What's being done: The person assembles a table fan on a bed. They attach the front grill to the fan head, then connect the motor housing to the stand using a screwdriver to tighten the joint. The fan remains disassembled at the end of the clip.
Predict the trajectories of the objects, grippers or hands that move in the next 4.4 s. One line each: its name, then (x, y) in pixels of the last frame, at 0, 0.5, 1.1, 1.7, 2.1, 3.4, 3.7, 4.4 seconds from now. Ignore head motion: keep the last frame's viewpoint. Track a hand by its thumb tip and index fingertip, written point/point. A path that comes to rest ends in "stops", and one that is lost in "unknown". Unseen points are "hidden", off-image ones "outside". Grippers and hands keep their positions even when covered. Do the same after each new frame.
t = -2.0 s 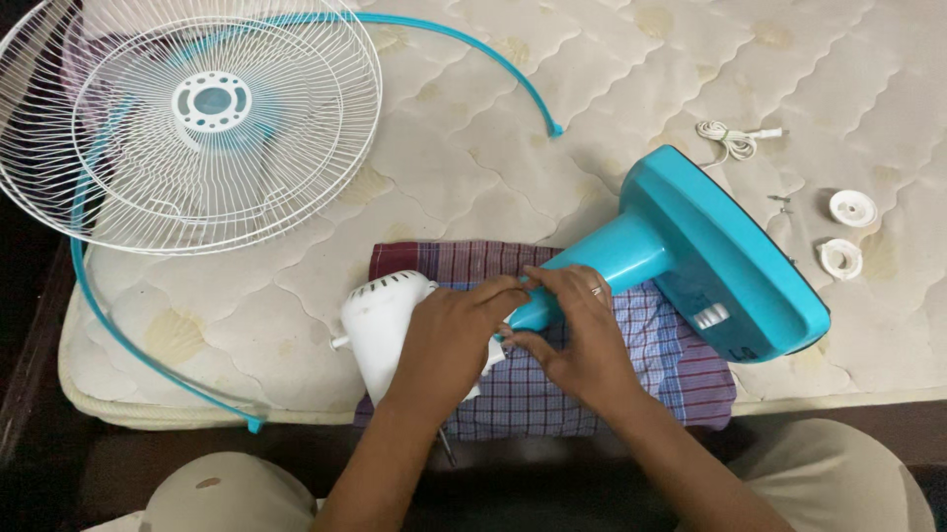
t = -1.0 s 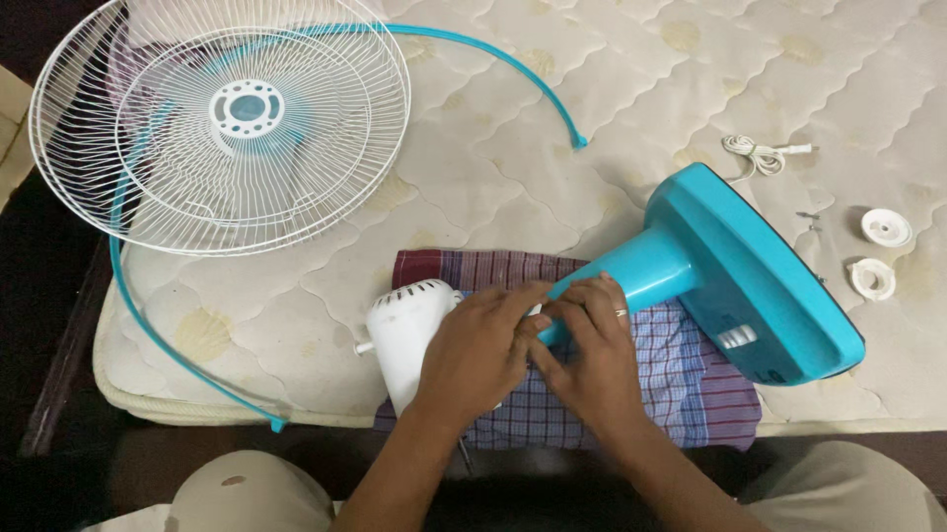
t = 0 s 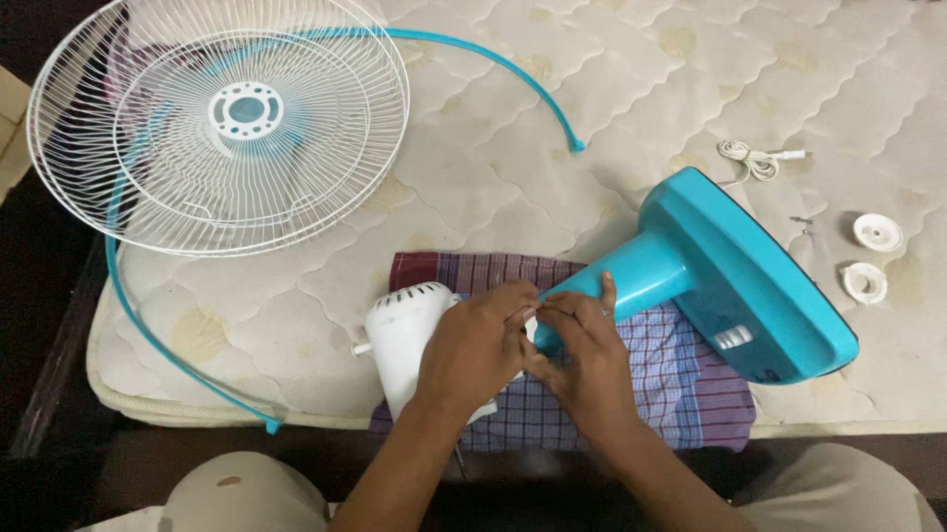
left hand: (534, 310)/(538, 301) (522, 304)/(528, 298) (525, 356)/(517, 292) (516, 400)/(390, 276) (497, 375)/(390, 248) (538, 324)/(543, 294) (531, 318)/(538, 299) (549, 308)/(529, 284)
right hand: (524, 344)/(539, 314) (533, 347)/(532, 312) (524, 371)/(538, 293) (567, 343)/(536, 285) (576, 338)/(549, 278) (536, 335)/(547, 272) (538, 335)/(546, 274) (545, 349)/(550, 279)

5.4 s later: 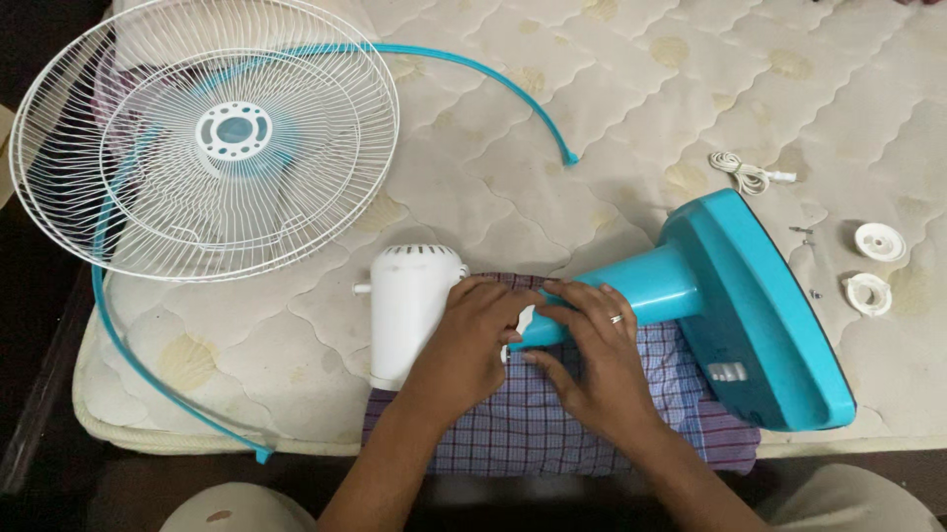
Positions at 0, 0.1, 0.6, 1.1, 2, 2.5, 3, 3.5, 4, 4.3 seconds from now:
left hand: (513, 340)/(540, 298) (512, 339)/(539, 297) (533, 344)/(543, 279) (530, 330)/(530, 300) (500, 331)/(525, 300) (497, 332)/(528, 291) (498, 336)/(532, 285) (494, 336)/(518, 313) (486, 328)/(509, 298) (489, 332)/(515, 299)
right hand: (529, 359)/(542, 309) (530, 357)/(540, 306) (522, 379)/(531, 309) (540, 356)/(549, 318) (531, 367)/(539, 340) (532, 361)/(540, 324) (532, 362)/(547, 285) (536, 361)/(542, 309) (535, 362)/(549, 326) (538, 359)/(543, 316)

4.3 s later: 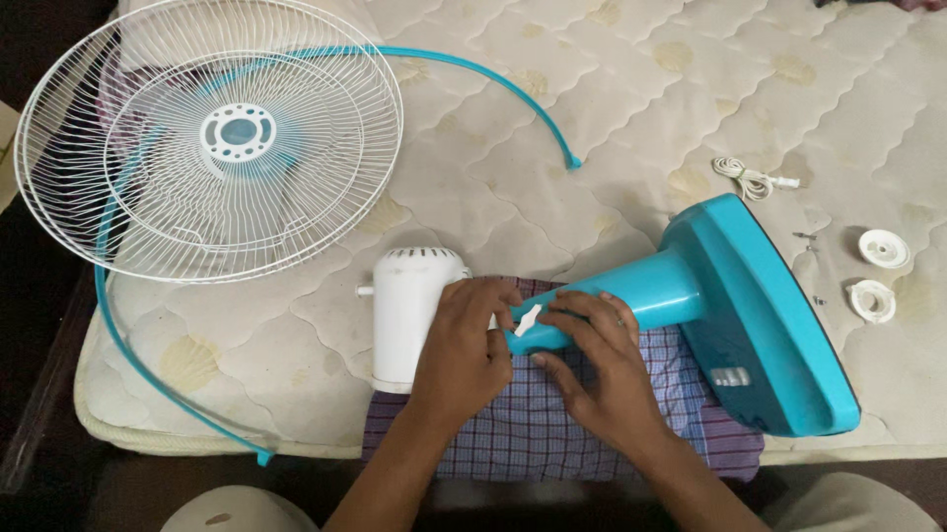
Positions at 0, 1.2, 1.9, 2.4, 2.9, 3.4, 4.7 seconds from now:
left hand: (489, 335)/(515, 302) (504, 342)/(547, 293) (507, 339)/(531, 298) (521, 344)/(542, 292) (523, 328)/(524, 304) (508, 333)/(520, 297) (523, 354)/(531, 310)

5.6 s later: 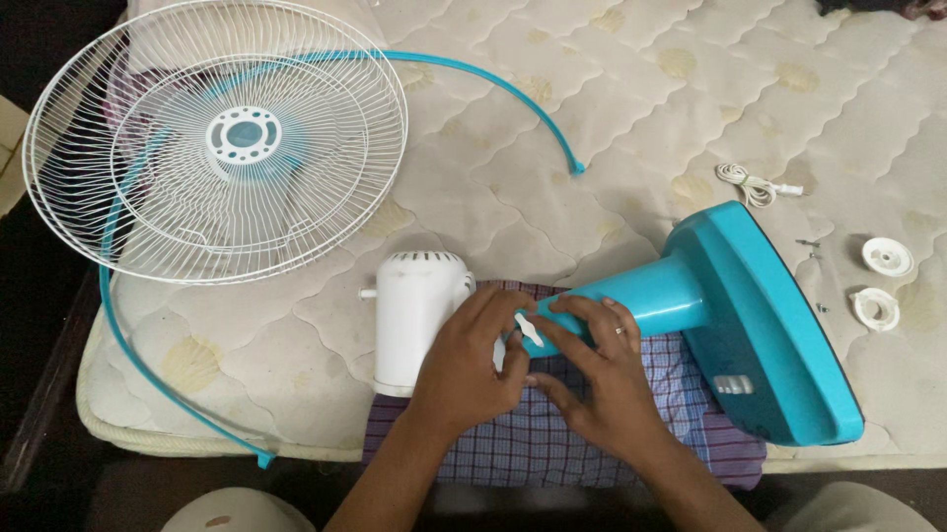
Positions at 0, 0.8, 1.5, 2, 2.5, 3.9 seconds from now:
small white wing bolt: (528, 330) (526, 331) (530, 327) (543, 330) (582, 348) outside
left hand: (512, 341)/(529, 302) (504, 339)/(525, 308) (535, 341)/(535, 307) (539, 333)/(539, 317) (567, 342)/(565, 329) (938, 249)/(940, 241)
right hand: (533, 385)/(535, 320) (532, 376)/(548, 323) (536, 381)/(547, 311) (548, 362)/(555, 318) (584, 358)/(595, 332) outside

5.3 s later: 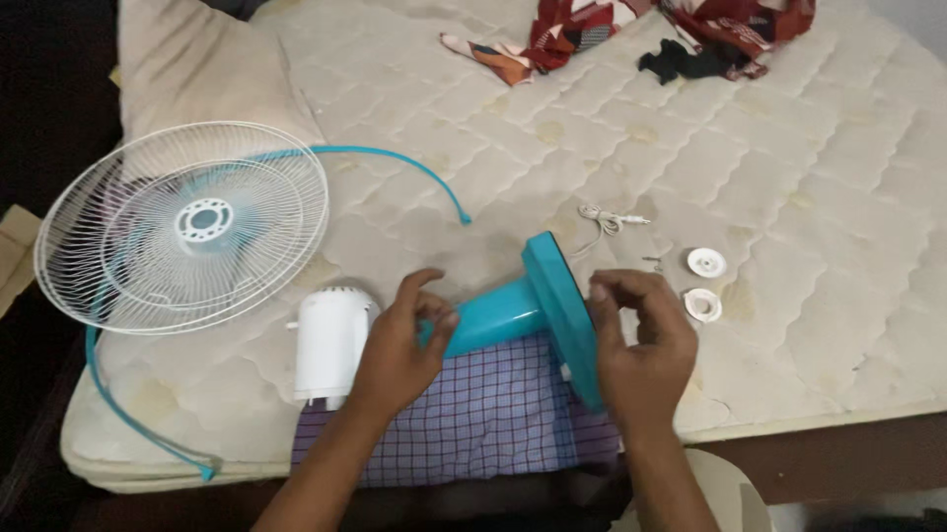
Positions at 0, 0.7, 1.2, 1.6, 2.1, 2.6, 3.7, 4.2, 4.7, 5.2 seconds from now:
teal fan stand with white motor housing: (496, 316) (496, 316) (475, 314) (476, 319) (479, 317) (469, 293) (498, 309) (463, 312) (460, 309) (449, 305)
left hand: (457, 315)/(445, 268) (372, 390)/(361, 353) (325, 352)/(295, 340) (346, 382)/(292, 327) (342, 390)/(285, 310) (273, 397)/(243, 315) (330, 377)/(305, 314) (306, 344)/(300, 338) (304, 335)/(293, 336) (317, 334)/(287, 332)
right hand: (596, 289)/(600, 279) (429, 386)/(429, 373) (456, 342)/(468, 334) (461, 343)/(466, 324) (468, 336)/(469, 322) (473, 310)/(474, 280) (484, 296)/(495, 288) (437, 324)/(464, 317) (445, 343)/(454, 333) (554, 342)/(566, 342)

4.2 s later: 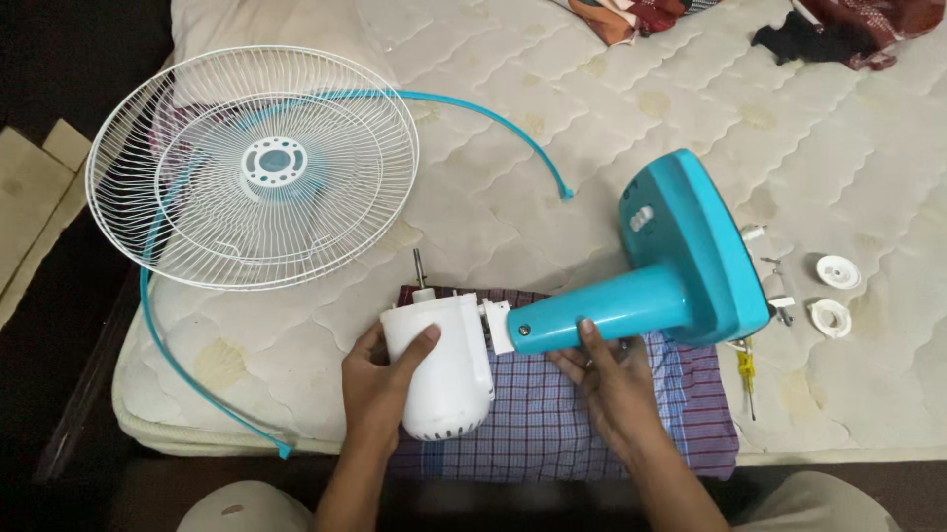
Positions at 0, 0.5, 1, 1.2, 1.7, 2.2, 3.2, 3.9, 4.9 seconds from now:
yellow-handled screwdriver: (746, 371) (746, 371) (746, 371) (770, 368) (748, 341) (755, 337) hidden (622, 332) (542, 325)
left hand: (435, 332)/(411, 321) (430, 321)/(402, 317) (447, 322)/(397, 312) (467, 333)/(433, 292) (539, 348)/(532, 311) (542, 355)/(533, 312) (536, 354)/(527, 300) (551, 394)/(534, 329) (546, 385)/(536, 330)
right hand: (587, 323)/(601, 313) (580, 343)/(582, 330) (697, 351)/(705, 351) (734, 360)/(739, 345) (722, 373)/(718, 355) (709, 379)/(720, 354) (675, 324)/(703, 306) (580, 345)/(582, 308) (558, 357)/(551, 328)

